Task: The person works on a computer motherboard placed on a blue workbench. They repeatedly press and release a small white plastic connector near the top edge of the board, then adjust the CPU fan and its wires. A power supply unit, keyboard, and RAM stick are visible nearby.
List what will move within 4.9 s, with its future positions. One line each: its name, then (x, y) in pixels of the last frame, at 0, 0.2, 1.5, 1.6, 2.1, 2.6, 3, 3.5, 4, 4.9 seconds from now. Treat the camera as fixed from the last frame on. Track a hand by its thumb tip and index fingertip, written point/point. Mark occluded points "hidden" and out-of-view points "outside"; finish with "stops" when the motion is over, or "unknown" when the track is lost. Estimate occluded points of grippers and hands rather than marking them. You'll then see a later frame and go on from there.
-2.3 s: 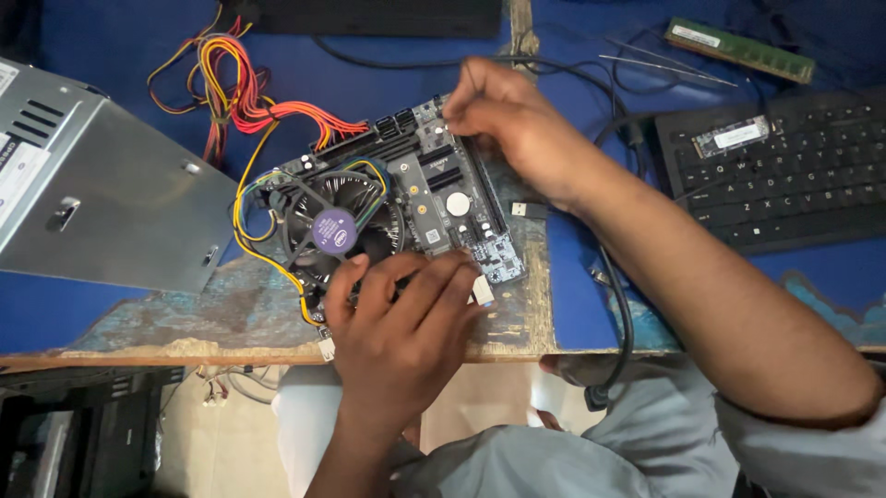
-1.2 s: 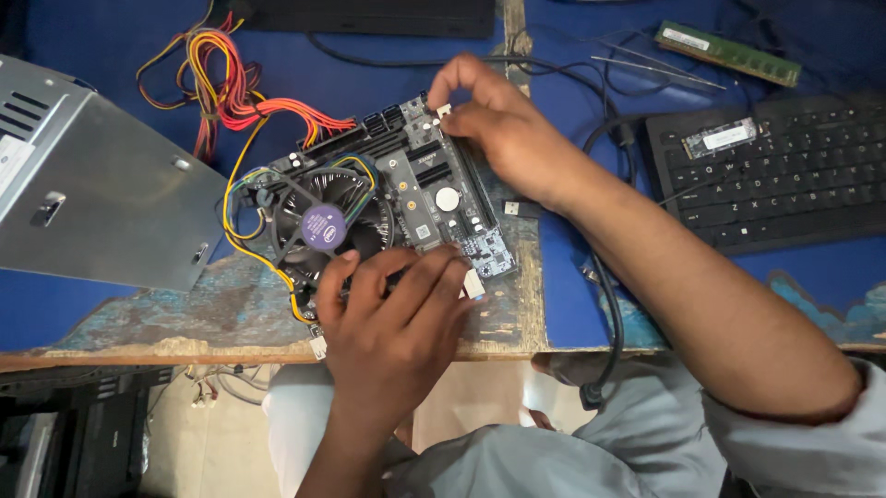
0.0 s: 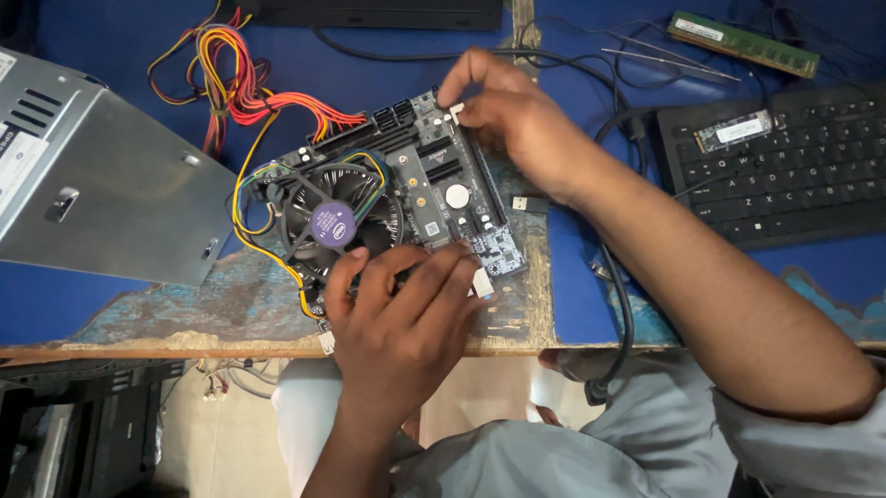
right hand: (464, 112)/(451, 105) (457, 118)/(449, 96) (464, 72)/(464, 100) (464, 71)/(464, 101) (457, 95)/(460, 102) (460, 123)/(442, 96) (459, 120)/(443, 97) (458, 119)/(441, 96) (459, 117)/(442, 98) (455, 107)/(452, 99)

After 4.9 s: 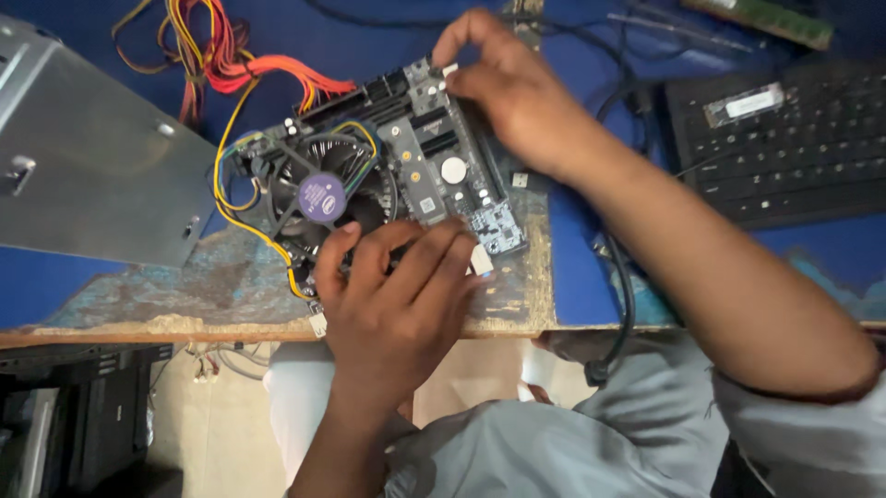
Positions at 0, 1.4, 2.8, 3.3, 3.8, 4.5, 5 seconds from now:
right hand: (449, 76)/(445, 67) (464, 48)/(451, 63) (445, 76)/(442, 80) (458, 44)/(446, 83) (454, 43)/(452, 81) (449, 97)/(433, 72) (444, 92)/(432, 72)

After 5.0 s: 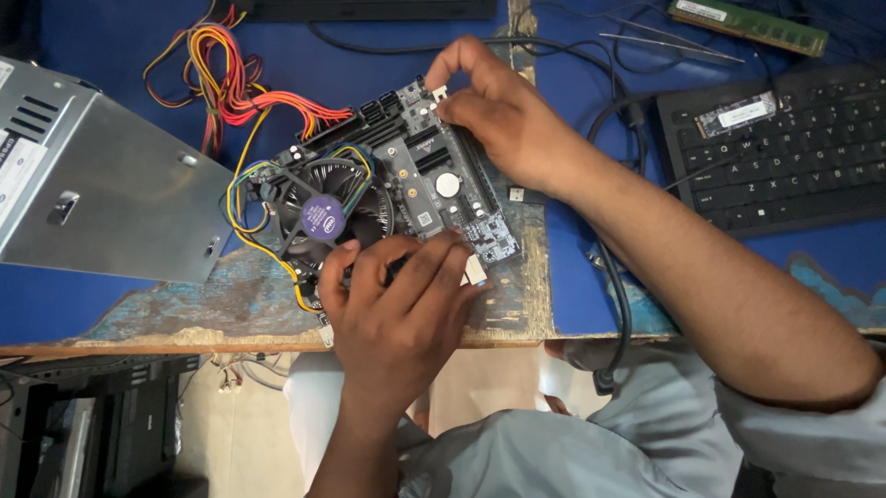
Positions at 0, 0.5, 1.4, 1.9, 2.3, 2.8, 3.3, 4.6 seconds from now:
right hand: (446, 108)/(434, 89) (456, 74)/(444, 93) (462, 53)/(454, 95) (454, 95)/(448, 97) (445, 114)/(438, 91) (441, 107)/(438, 92) (449, 76)/(442, 85) (452, 93)/(439, 96)

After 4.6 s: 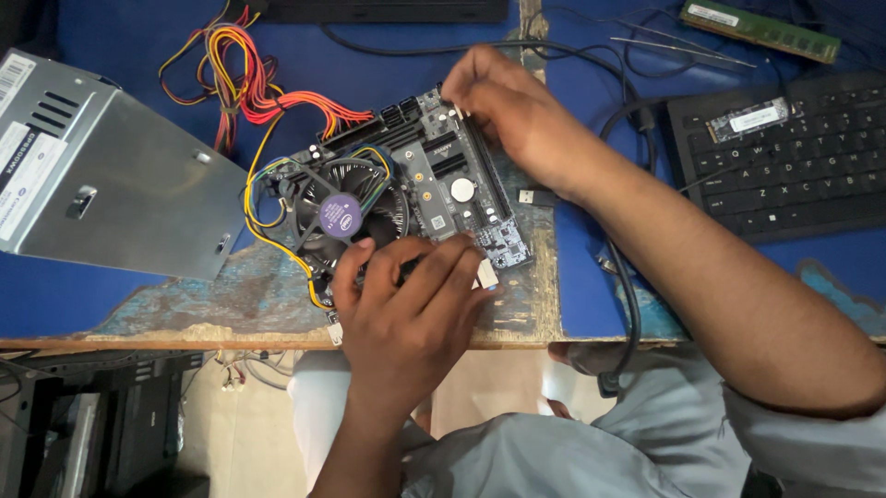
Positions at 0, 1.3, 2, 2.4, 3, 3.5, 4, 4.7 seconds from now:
right hand: (464, 96)/(451, 99) (463, 74)/(453, 98) (474, 53)/(461, 102) (476, 51)/(462, 105) (467, 110)/(453, 97) (460, 114)/(447, 94) (456, 111)/(450, 97) (467, 55)/(453, 98)

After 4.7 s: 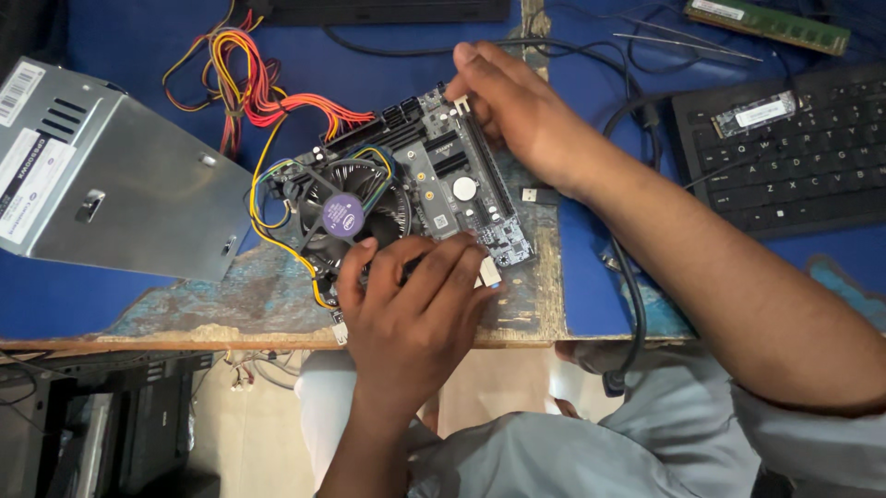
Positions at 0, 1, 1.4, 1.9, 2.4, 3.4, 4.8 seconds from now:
right hand: (469, 55)/(454, 98) (463, 122)/(454, 98) (457, 118)/(450, 89) (459, 89)/(452, 95) (487, 40)/(457, 99) (498, 29)/(459, 104) (434, 89)/(441, 85)

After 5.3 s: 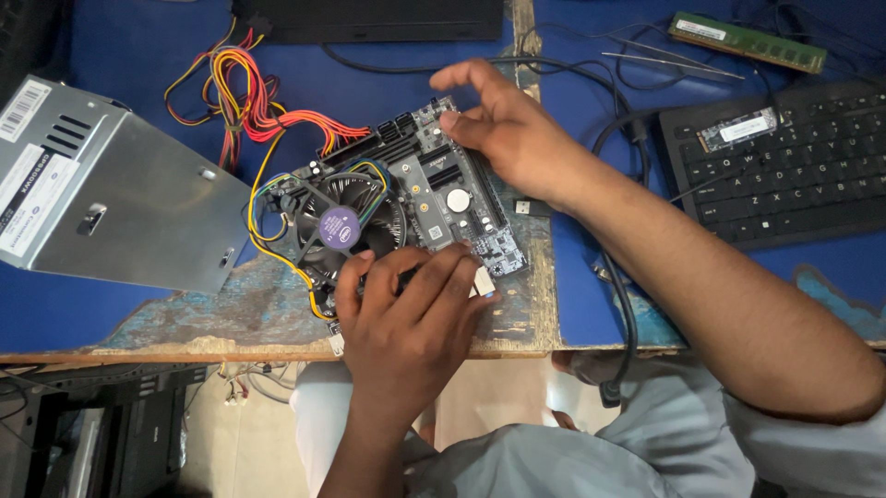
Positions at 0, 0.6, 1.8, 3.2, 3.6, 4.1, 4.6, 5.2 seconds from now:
right hand: (441, 124)/(432, 88) (438, 115)/(429, 102) (454, 103)/(444, 107) (449, 112)/(429, 100) (446, 120)/(427, 96) (452, 136)/(428, 101) (451, 131)/(426, 95) (447, 127)/(425, 98)

